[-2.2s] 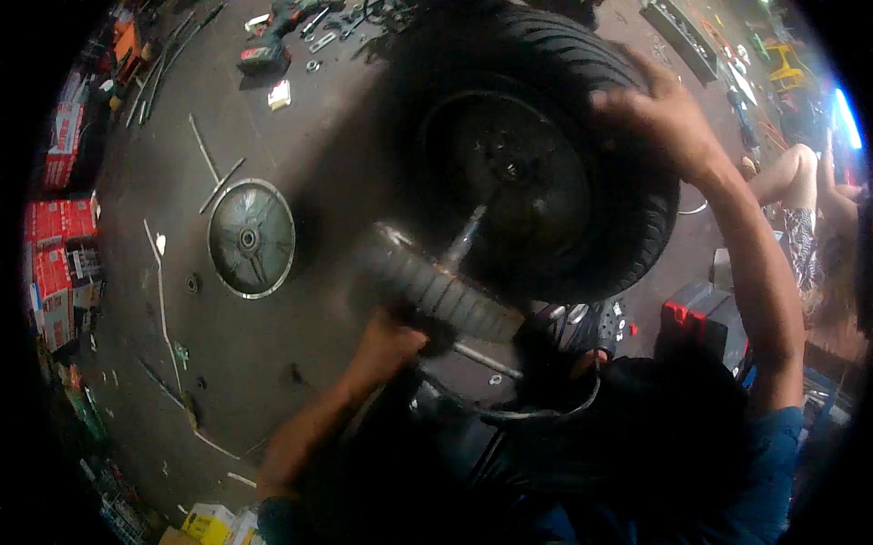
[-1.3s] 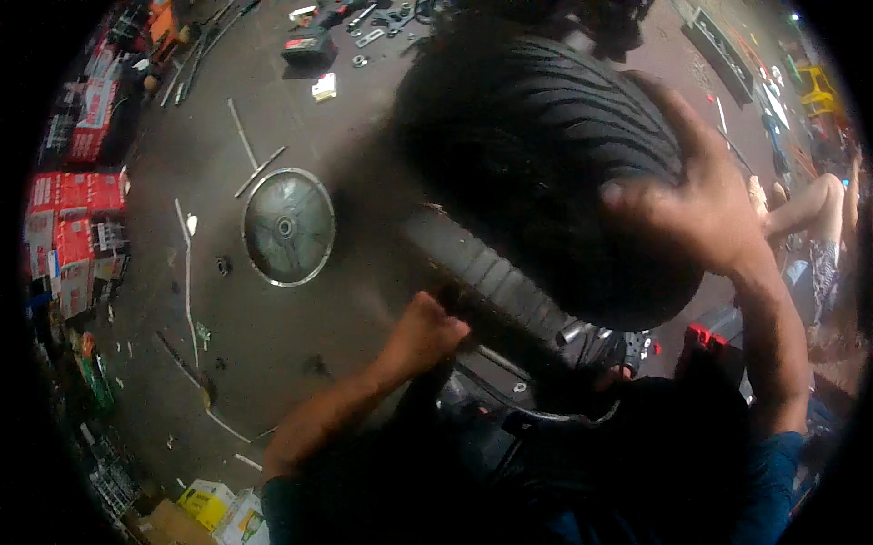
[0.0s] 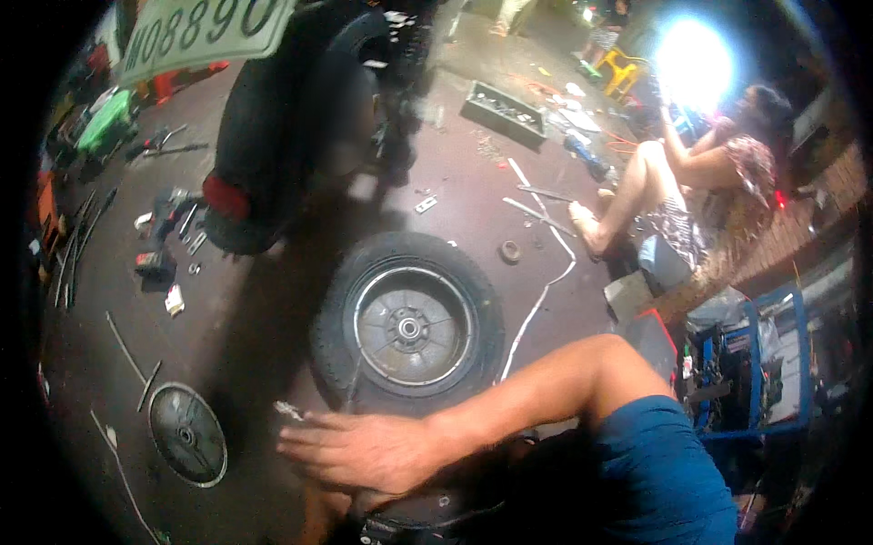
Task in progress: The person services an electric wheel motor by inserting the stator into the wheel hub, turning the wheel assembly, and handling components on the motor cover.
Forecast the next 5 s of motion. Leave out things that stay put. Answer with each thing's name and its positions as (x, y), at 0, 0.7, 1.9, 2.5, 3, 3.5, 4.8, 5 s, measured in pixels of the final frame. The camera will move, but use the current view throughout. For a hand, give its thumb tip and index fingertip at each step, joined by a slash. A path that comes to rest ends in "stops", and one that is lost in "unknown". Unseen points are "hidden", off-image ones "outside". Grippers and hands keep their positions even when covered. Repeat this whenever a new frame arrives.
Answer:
black tire wheel with metal hub: (408, 327) (408, 327) (408, 327) (408, 327) (417, 322) (350, 363) (297, 422) (289, 428)
copper-wound stator with axle and cable: (357, 456) (326, 473) (308, 444) (303, 458) (333, 461) (350, 458) (338, 416) (340, 406)
left hand: (345, 450)/(341, 449) (335, 468)/(327, 460) (337, 484)/(332, 475) (333, 484)/(327, 475) (349, 478)/(342, 469) (359, 501)/(350, 486) (360, 461)/(344, 446) (361, 454)/(352, 437)
right hand: (375, 509)/(309, 468) (326, 508)/(284, 483) (366, 357)/(332, 380) (403, 266)/(395, 274) (474, 246)/(472, 243) (387, 316)/(381, 222) (347, 398)/(323, 275) (344, 412)/(313, 286)

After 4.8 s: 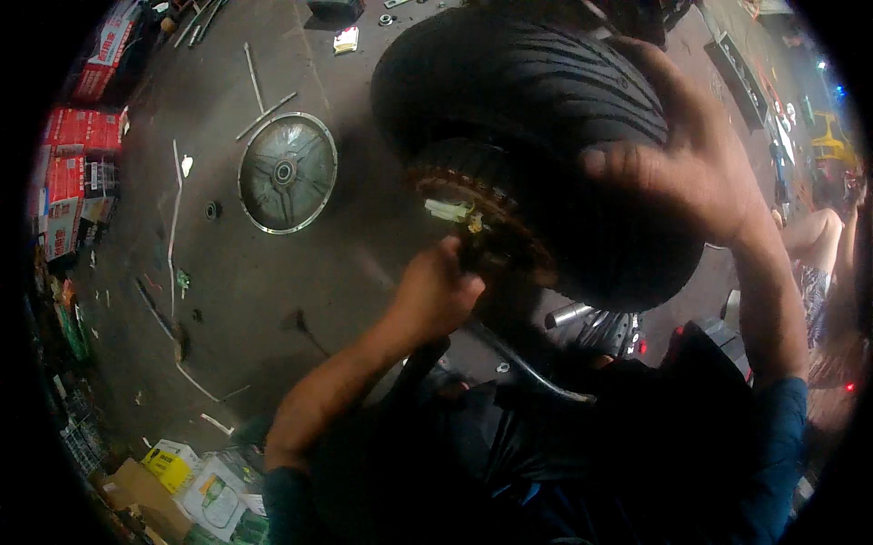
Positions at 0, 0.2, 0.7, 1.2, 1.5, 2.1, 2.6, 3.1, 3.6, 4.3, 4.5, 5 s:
black tire wheel with metal hub: (539, 153) (531, 149) (524, 158) (519, 155) (512, 153) (499, 159) (546, 142) (483, 135) (509, 123) (522, 124) (530, 128) (475, 238)
copper-wound stator with axle and cable: (484, 215) (489, 208) (495, 202) (513, 200) (516, 203) (503, 189) (572, 165) (538, 162) (548, 151) (539, 149) (536, 161) hidden
left hand: (476, 277)/(465, 252) (476, 272)/(478, 248) (482, 264)/(474, 254) (514, 249)/(509, 253) (502, 256)/(495, 256) (506, 260)/(504, 244) (467, 207)/(439, 176) (422, 137)/(393, 125) (478, 79)/(427, 53) (471, 100)/(421, 67) (384, 69)/(386, 64) (274, 145)/(312, 132)
right hand: (608, 171)/(620, 47) (607, 180)/(610, 46) (621, 166)/(625, 50) (645, 137)/(645, 43) (642, 151)/(642, 45) (639, 105)/(638, 26) (672, 63)/(678, 55) (685, 58)/(678, 62) (678, 62)/(689, 62) (644, 53)/(660, 50) (632, 66)/(655, 45) (591, 200)/(574, 217)

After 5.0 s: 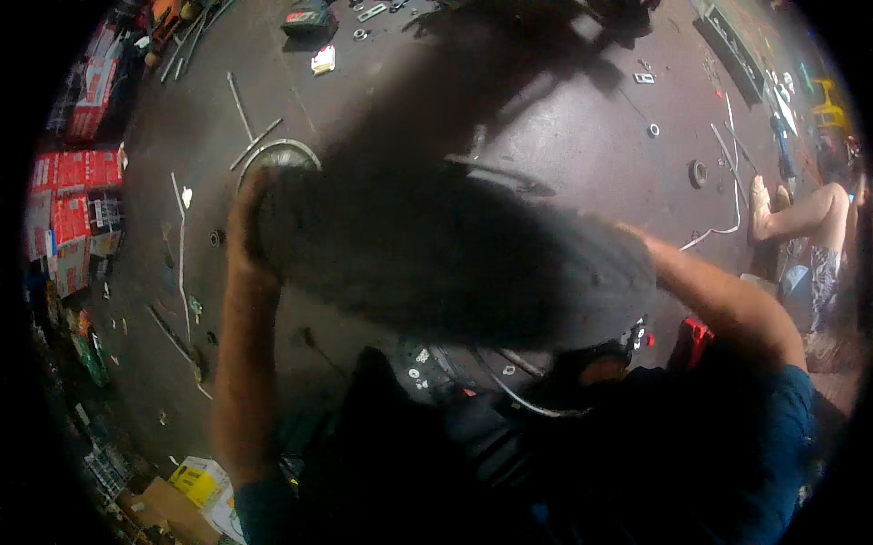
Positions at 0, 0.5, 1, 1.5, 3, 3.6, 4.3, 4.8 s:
black tire wheel with metal hub: (457, 256) (482, 297) (466, 220) (478, 219) (495, 161) (455, 112) (602, 217) (603, 199)
left hand: (251, 191)/(287, 171) (305, 300)/(340, 268) (337, 241)/(355, 229) (350, 234)/(350, 225) (439, 293)/(346, 220) (442, 224)/(329, 146) (345, 257)/(319, 239) (493, 268)/(481, 243)
right hand: (581, 201)/(567, 218) (593, 214)/(571, 221) (571, 158)/(572, 134) (590, 148)/(587, 130) (649, 88)/(615, 77) (565, 230)/(561, 190) (742, 190)/(705, 179) (721, 146)/(694, 146)

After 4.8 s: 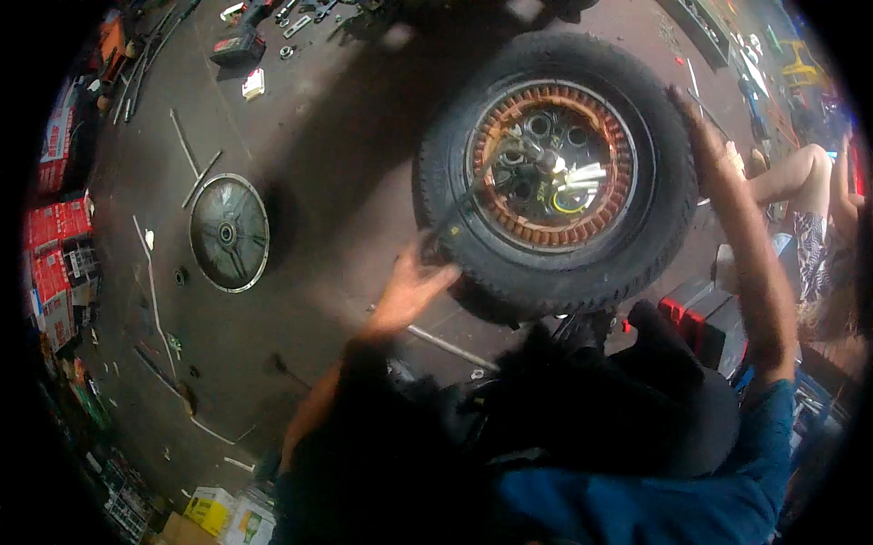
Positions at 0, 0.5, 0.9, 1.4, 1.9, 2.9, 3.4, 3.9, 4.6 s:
black tire wheel with metal hub: (554, 174) (542, 168) (532, 171) (521, 182) stops
copper-wound stator with axle and cable: (552, 166) (548, 162) (538, 160) (534, 169) (525, 176) stops
round metal motor cover: (229, 232) (229, 232) (229, 232) (229, 232) (229, 232) (229, 232) (239, 234) (236, 245) (293, 264)
left hand: (440, 265)/(428, 240) (401, 335)/(407, 281) (307, 299)/(293, 274) (304, 323)/(297, 307) (248, 364)/(234, 355) (265, 284)/(267, 278) (226, 272)/(233, 265) (236, 278)/(239, 272) (293, 280)/(294, 272)
right hand: (675, 93)/(646, 99) (649, 85)/(623, 91) (583, 114)/(584, 64) (408, 253)/(410, 192) (240, 313)/(266, 340) (288, 292)/(281, 275) (266, 211)/(290, 194) (273, 240)/(279, 224) (339, 271)/(349, 249)

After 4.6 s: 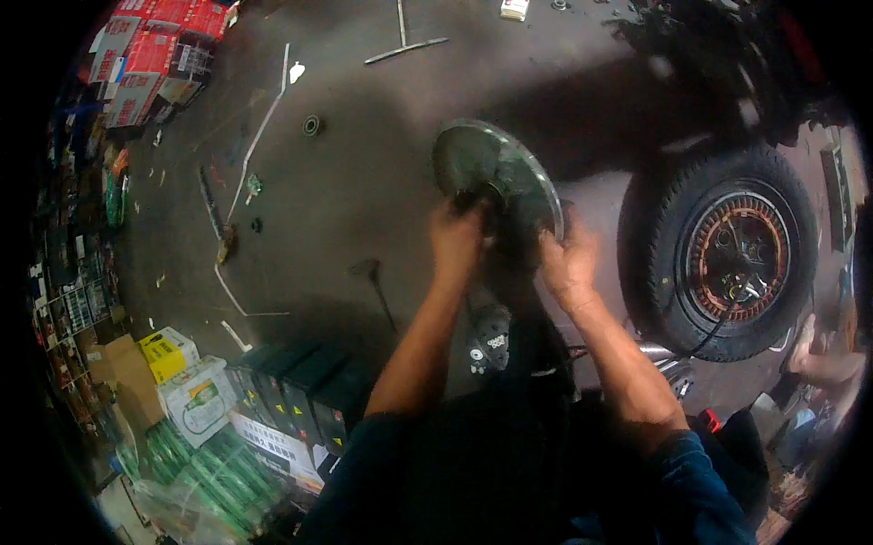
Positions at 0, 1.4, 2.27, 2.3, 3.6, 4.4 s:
round metal motor cover: (498, 188) (417, 246) (402, 252) (411, 247) (519, 204) (518, 204)
left hand: (485, 204)/(485, 196) (438, 258)/(425, 245) (417, 271)/(413, 254) (422, 264)/(420, 248) (501, 217)/(497, 212) (491, 232)/(488, 229)
right hand: (542, 226)/(556, 211) (455, 308)/(455, 273) (449, 318)/(445, 275) (458, 309)/(455, 267) (531, 203)/(530, 192) (580, 202)/(602, 193)

